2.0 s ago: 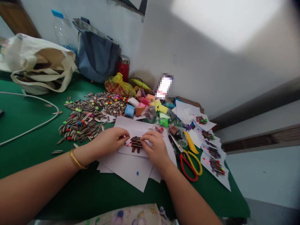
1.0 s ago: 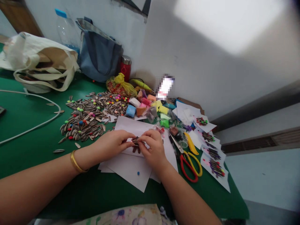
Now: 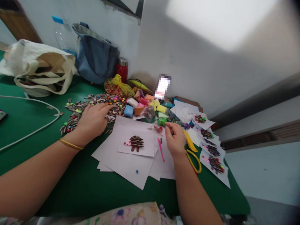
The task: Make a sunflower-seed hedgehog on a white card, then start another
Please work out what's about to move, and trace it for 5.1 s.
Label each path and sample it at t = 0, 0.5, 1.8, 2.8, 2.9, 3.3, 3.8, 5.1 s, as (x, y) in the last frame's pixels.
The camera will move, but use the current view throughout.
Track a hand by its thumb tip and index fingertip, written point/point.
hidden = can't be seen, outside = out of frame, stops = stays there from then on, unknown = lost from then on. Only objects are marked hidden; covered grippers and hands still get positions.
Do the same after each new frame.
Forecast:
small clear plastic clay bag: (157, 129) (157, 129) (140, 137) (138, 140) (138, 140) (137, 142) (139, 141) (137, 139)
lump of red clay: (159, 129) (159, 129) (144, 138) (144, 141) (144, 141) (145, 142) (143, 141) (141, 140)
left hand: (105, 116)/(112, 107) (109, 118)/(119, 108) (134, 135)/(136, 132) (132, 132)/(131, 137) (133, 133)/(131, 137) (135, 140)/(132, 140) (136, 141)/(139, 143) (136, 140)/(141, 141)
right hand: (167, 128)/(165, 124) (166, 130)/(165, 126) (143, 143)/(146, 129) (141, 141)/(140, 139) (141, 143)/(140, 138) (140, 143)/(139, 142) (145, 139)/(145, 136) (145, 141)/(144, 139)

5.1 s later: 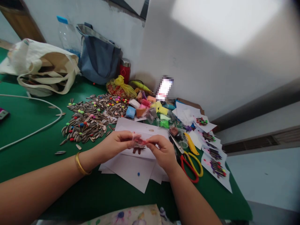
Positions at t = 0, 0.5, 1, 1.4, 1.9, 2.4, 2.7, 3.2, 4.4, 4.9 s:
small clear plastic clay bag: (139, 141) (142, 138) (140, 145) (139, 148) (137, 151) (136, 153) (135, 153) (137, 148) (135, 153) (142, 144)
lump of red clay: (143, 142) (146, 136) (144, 141) (138, 146) (137, 149) (135, 153) (135, 154) (134, 150) (134, 152) (144, 140)
left hand: (139, 143)/(143, 143) (136, 139)/(143, 134) (129, 132)/(131, 133) (139, 144)/(138, 146) (139, 144)/(139, 142) (140, 147)/(138, 145) (140, 147)/(138, 145) (138, 142)/(136, 141) (139, 143)/(139, 145) (140, 148)/(140, 138)
right hand: (147, 143)/(147, 142) (149, 142)/(149, 144) (148, 145)/(151, 144) (144, 147)/(146, 143) (142, 149)/(145, 144) (142, 149)/(137, 154) (142, 150)/(138, 155) (145, 146)/(141, 150) (143, 149)/(142, 149) (154, 140)/(152, 139)

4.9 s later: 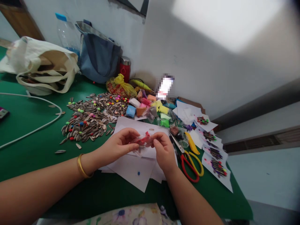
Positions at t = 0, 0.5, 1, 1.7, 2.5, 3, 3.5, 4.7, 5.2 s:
small clear plastic clay bag: (142, 143) (143, 141) (142, 141) (141, 142) (141, 144) (138, 140) (139, 140) (137, 140) (136, 141)
lump of red clay: (144, 139) (148, 139) (147, 139) (145, 141) (144, 146) (143, 139) (143, 140) (139, 140) (138, 140)
left hand: (140, 147)/(140, 137) (138, 141)/(135, 139) (138, 141)/(137, 138) (140, 143)/(142, 143) (137, 147)/(139, 143) (134, 142)/(137, 143) (133, 143)/(134, 141) (132, 143)/(136, 135) (131, 141)/(133, 137)
right hand: (154, 139)/(152, 138) (154, 136)/(153, 134) (153, 136)/(153, 134) (146, 141)/(149, 140) (141, 149)/(143, 143) (146, 142)/(146, 140) (145, 142)/(145, 136) (139, 142)/(139, 139) (141, 140)/(146, 140)

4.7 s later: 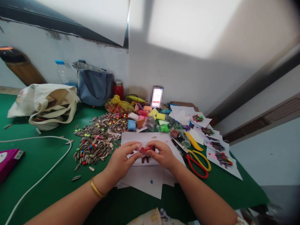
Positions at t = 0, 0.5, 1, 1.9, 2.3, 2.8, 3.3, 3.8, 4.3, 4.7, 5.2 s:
small clear plastic clay bag: (144, 151) (143, 152) (144, 149) (141, 148) (143, 151) (144, 151) (141, 151) (144, 152) (146, 149) (158, 132) (157, 133)
lump of red clay: (146, 150) (145, 151) (145, 150) (142, 148) (145, 151) (145, 151) (142, 151) (142, 151) (141, 150) (135, 143) (133, 144)
left hand: (140, 154)/(142, 147) (139, 152)/(140, 149) (141, 153)/(141, 150) (138, 151)/(141, 147) (139, 152)/(140, 150) (140, 153)/(141, 155) (141, 153)/(143, 151) (140, 152)/(142, 152) (139, 149)/(139, 149) (136, 144)/(137, 139) (134, 142)/(137, 144)
right hand: (146, 152)/(145, 150) (148, 150)/(151, 149) (145, 154)/(145, 155) (146, 153)/(142, 153) (148, 149)/(150, 154) (148, 149)/(148, 152) (146, 153)/(142, 154) (151, 150)/(149, 154) (153, 146)/(151, 149) (166, 135)/(163, 135) (163, 136)/(160, 132)

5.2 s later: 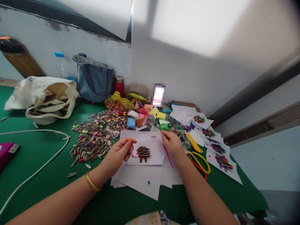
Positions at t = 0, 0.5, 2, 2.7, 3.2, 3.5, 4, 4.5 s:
lump of red clay: (131, 143) (134, 144) hidden (148, 149) (145, 157) (147, 151) (146, 154) (146, 150)
left hand: (132, 140)/(136, 142) (134, 142)/(136, 140) (153, 147)/(151, 153) (145, 154)/(149, 151) (145, 157)/(148, 154) (144, 154)/(150, 149) (143, 152)/(145, 155) (144, 149)/(143, 150)
right hand: (162, 135)/(160, 132) (161, 138)/(158, 132) (150, 149)/(148, 151) (148, 152)/(145, 152) (146, 157)/(146, 156) (146, 154)/(143, 155) (147, 154)/(148, 158) (149, 148)/(148, 153)

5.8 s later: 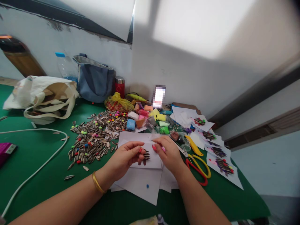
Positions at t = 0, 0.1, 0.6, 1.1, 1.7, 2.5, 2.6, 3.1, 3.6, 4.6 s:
small red clay ball: (142, 151) hidden hidden hidden hidden hidden hidden (140, 207) hidden hidden
left hand: (142, 148)/(142, 146) (144, 151)/(141, 149) (145, 151)/(142, 151) (128, 137)/(145, 139) (115, 133)/(138, 132) (123, 135)/(145, 137) (123, 136)/(146, 137) (126, 139)/(151, 144) (120, 134)/(141, 135) (115, 132)/(138, 132)
right hand: (155, 146)/(152, 143) (150, 152)/(147, 148) (144, 156)/(142, 152) (139, 160)/(132, 157) (126, 184)/(125, 154) (145, 151)/(140, 149) (147, 151)/(142, 150) (137, 219)/(136, 215) (129, 172)/(124, 164) (126, 179)/(125, 153)

